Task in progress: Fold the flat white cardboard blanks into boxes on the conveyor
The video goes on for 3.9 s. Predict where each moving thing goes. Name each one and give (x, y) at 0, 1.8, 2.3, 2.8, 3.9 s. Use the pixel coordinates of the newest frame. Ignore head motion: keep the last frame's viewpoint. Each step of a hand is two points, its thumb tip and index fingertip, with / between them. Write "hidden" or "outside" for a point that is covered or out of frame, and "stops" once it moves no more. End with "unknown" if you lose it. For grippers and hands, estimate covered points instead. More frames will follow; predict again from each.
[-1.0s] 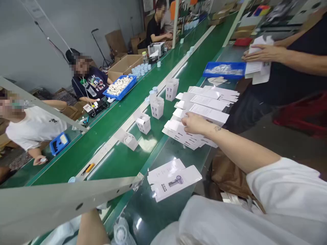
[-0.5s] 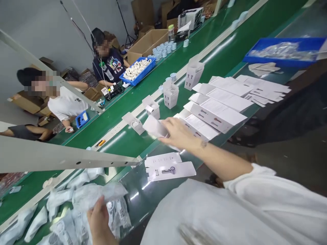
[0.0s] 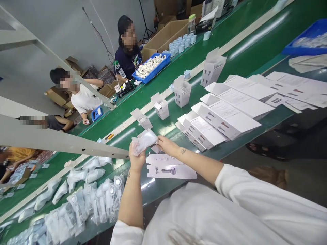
white cardboard box: (155, 144) (155, 111) stops
white cardboard box: (190, 137) (190, 137) (161, 128) (161, 149) (157, 145)
handheld fan in plastic bag: hidden hidden (112, 180) (149, 152) (161, 144)
right hand: (157, 145)/(153, 142) (155, 123)/(155, 116) (161, 134)/(164, 133) (164, 152)/(154, 145) (166, 151)/(156, 141)

